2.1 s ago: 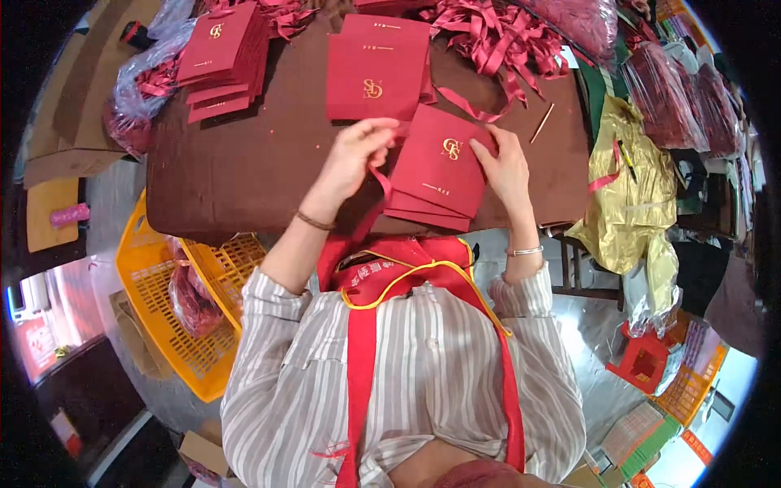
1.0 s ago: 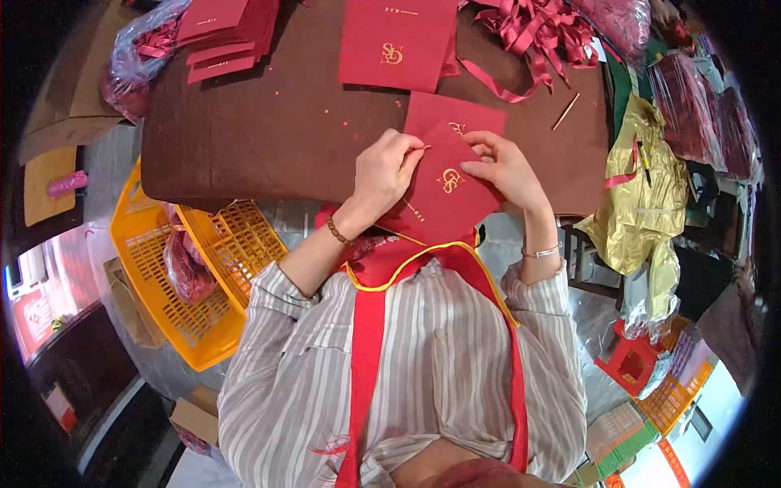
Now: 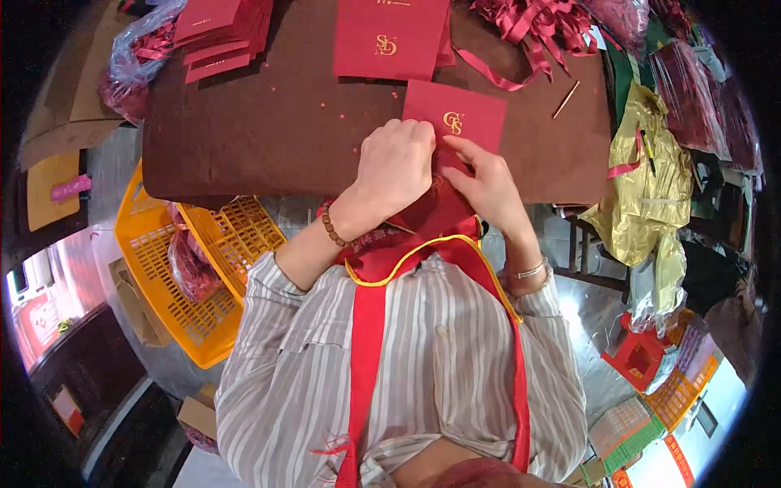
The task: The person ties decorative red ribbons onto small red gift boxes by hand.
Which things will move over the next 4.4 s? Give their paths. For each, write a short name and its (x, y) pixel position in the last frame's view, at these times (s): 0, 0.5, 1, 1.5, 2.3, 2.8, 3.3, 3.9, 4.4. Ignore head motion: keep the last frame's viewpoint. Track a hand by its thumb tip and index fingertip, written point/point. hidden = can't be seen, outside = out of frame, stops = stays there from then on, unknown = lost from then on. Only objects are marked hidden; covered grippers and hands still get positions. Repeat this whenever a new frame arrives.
red paper gift bag with gold logo: (434, 195) (425, 187) (427, 205) (449, 217) (433, 230) (392, 217) (394, 181) (411, 159) (423, 153)
red satin ribbon: hidden hidden (414, 191) (415, 210) (403, 215) (401, 195) (379, 154) (393, 128) (388, 150)
left hand: (429, 149)/(423, 146) (427, 143)/(424, 137) (427, 151)/(421, 148) (423, 188)/(418, 186) (413, 189)/(423, 190) (405, 117)/(411, 125) (356, 99)/(368, 98) (379, 134)/(375, 101) (358, 200)/(379, 183)
right hand: (447, 172)/(449, 139) (443, 167)/(441, 131) (450, 185)/(440, 166) (447, 201)/(440, 180) (443, 202)/(426, 185) (421, 200)/(395, 178) (416, 147)/(401, 120) (456, 155)/(455, 126) (458, 144)/(459, 122)

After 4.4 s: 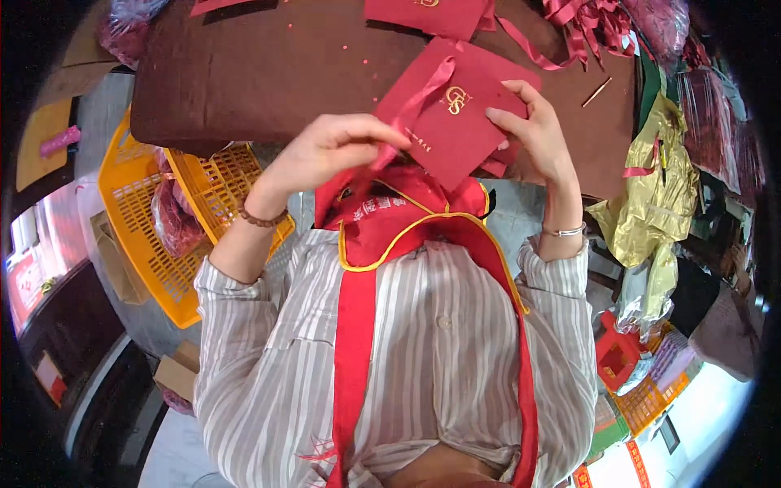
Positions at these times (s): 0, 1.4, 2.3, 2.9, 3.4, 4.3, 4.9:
red paper gift bag with gold logo: (449, 115) (433, 165) (442, 172) (448, 179) (447, 183) (435, 194) (440, 194)
red satin ribbon: (417, 104) (400, 168) (424, 119) (429, 103) (427, 103) (445, 161) (454, 158)
left hand: (375, 153)/(402, 138) (369, 233)/(380, 231) (452, 162)/(447, 155) (454, 161)/(447, 158) (450, 157)/(443, 155) (448, 176)/(457, 141) (454, 166)/(454, 147)
right hand: (490, 111)/(492, 89) (472, 165)/(476, 136) (467, 167)/(480, 153) (475, 168)/(480, 159) (472, 165)/(480, 152) (473, 168)/(478, 154) (470, 174)/(474, 160)

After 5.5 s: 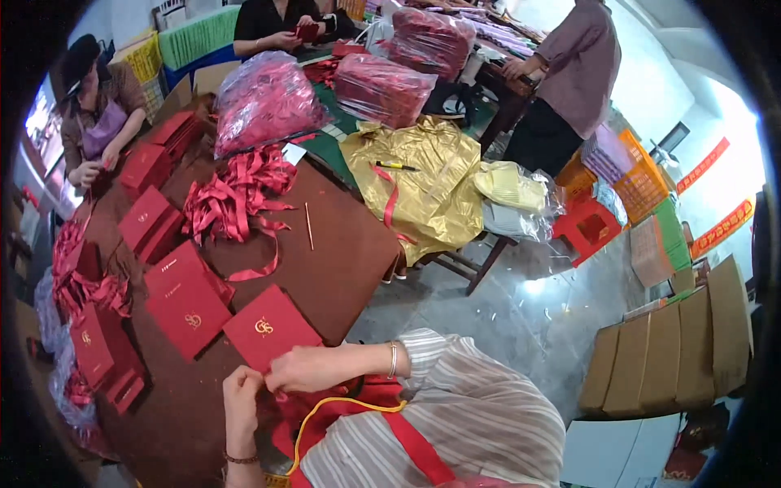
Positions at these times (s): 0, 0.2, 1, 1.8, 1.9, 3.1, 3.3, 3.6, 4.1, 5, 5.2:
red paper gift bag with gold logo: (293, 396) (287, 412) (285, 389) (280, 397) (282, 398) (285, 356) (292, 353) (289, 351) (290, 353) (295, 358) (296, 358)
red satin ribbon: hidden hidden (272, 363) (270, 358) (273, 359) (274, 310) (269, 301) (262, 302) stops
red satin ribbon: (259, 271) (259, 271) (259, 271) (259, 271) (259, 271) (259, 271) (259, 271) (259, 271) (272, 264) (201, 386) (225, 391)
left hand: (254, 377)/(258, 384) (226, 341)/(229, 347) (236, 358)/(241, 347) (205, 351)/(199, 346) (194, 347)/(191, 340) (299, 378)/(283, 350) (313, 373)/(294, 347) (309, 365)/(290, 344) (242, 281)/(242, 262) (245, 357)/(240, 351) (265, 348)/(262, 341)
right hand: (286, 394)/(280, 390) (300, 395)/(292, 393) (299, 361)/(285, 337) (298, 379)/(291, 350) (302, 380)/(293, 350) (321, 287)/(318, 274) (310, 300)/(308, 281) (296, 331)/(284, 312) (292, 335)/(278, 313) (289, 331)/(268, 319) (289, 333)/(271, 320)

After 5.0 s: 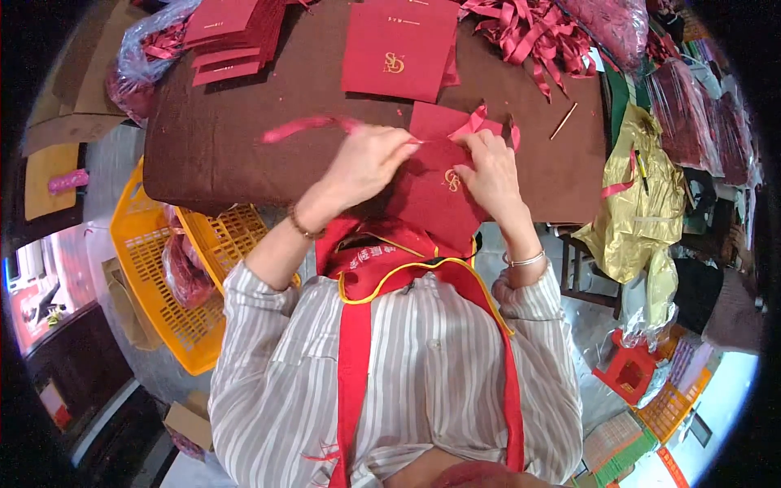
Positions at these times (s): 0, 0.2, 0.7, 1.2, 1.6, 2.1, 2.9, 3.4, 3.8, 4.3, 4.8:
red paper gift bag with gold logo: (439, 193) (442, 195) (440, 208) (438, 212) (438, 211) (437, 214) (437, 225) (435, 235) (423, 239) (420, 238) (431, 240)
red satin ribbon: (471, 124) (471, 128) (471, 132) (471, 142) (469, 142) (467, 146) (467, 167) (461, 169) (466, 179) (473, 193) (462, 181)
red satin ribbon: (330, 122) (345, 149) (337, 127) (339, 131) (339, 130) (337, 134) (341, 147) (343, 144) (359, 173) (368, 219) (376, 218)
left hand: (410, 146)/(409, 134) (435, 159)/(436, 149) (430, 169)/(425, 166) (434, 174)/(429, 172) (434, 173)/(424, 174) (432, 174)/(424, 173) (434, 196)/(430, 191) (432, 201)/(431, 195) (429, 197)/(430, 191) (429, 216)/(426, 208) (444, 197)/(439, 195)
right hand: (462, 168)/(460, 139) (462, 171)/(464, 144) (455, 182)/(457, 156) (453, 183)/(455, 156) (450, 179)/(450, 154) (451, 183)/(451, 155) (448, 204)/(447, 177) (449, 207)/(445, 179) (447, 221)/(447, 210) (446, 229)/(445, 215) (446, 233)/(440, 218)

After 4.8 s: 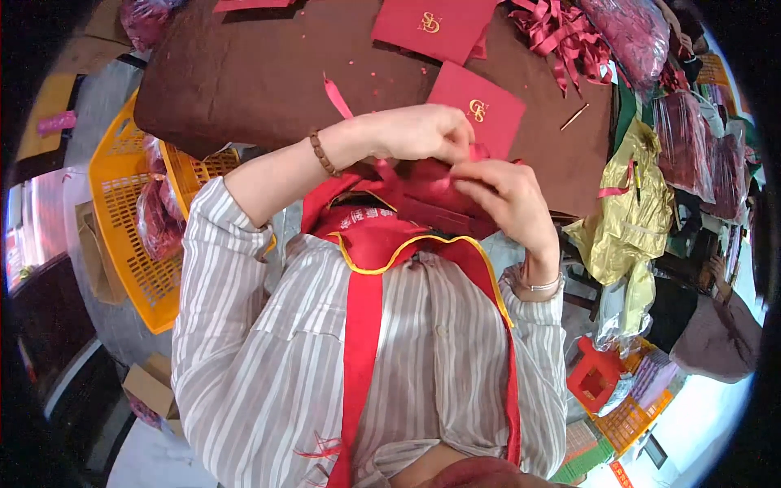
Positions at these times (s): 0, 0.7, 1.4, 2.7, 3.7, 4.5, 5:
red paper gift bag with gold logo: (442, 198) (429, 172) (407, 193) (418, 172) (425, 187) (423, 195) (404, 200)
red satin ribbon: (482, 143) (468, 127) (440, 137) hidden hidden hidden hidden
red satin ribbon: (384, 168) (421, 131) (399, 154) (391, 115) (386, 131) (377, 122) (398, 194)
left hand: (462, 156)/(455, 155) (422, 121)/(432, 99) (390, 143)/(398, 118) (332, 67)/(356, 65) (441, 165)/(431, 164) (443, 168)/(432, 163) (430, 159)/(418, 163)
right hand: (460, 192)/(456, 175) (468, 150)/(470, 128) (462, 188)/(475, 180) (463, 171)/(463, 159) (458, 177)/(458, 164) (458, 178)/(457, 166) (442, 184)/(445, 172)

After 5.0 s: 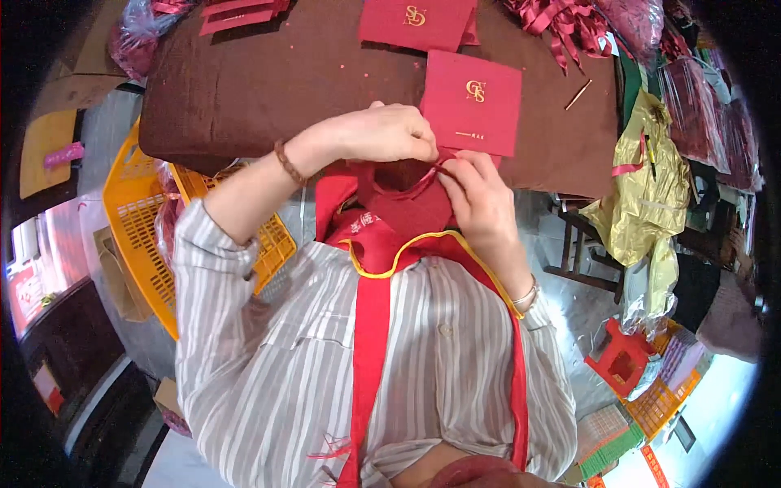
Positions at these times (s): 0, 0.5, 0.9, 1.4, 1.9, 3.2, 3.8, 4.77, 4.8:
red paper gift bag with gold logo: (409, 198) (411, 191) (409, 193) (394, 195) (426, 132) hidden outside (178, 87) (187, 87)
red satin ribbon: (403, 193) (406, 185) (409, 189) (448, 157) (462, 99) hidden hidden (163, 52) (170, 50)
small stack of red gift bags with ribbons: hidden hidden hidden hidden hidden outside outside (185, 86) (195, 86)
left hand: (430, 154)/(420, 159) (435, 158)/(427, 163) (440, 148)/(429, 150) (558, 73)/(546, 64) (375, 138)/(377, 109) unknown
right hand: (446, 178)/(447, 166) (439, 171)/(447, 160) (439, 176)/(445, 163) (437, 180)/(441, 172) (491, 130)/(494, 122) (485, 132)/(484, 119) (464, 115)/(463, 106) (305, 42)/(305, 36) (309, 48)/(309, 43)

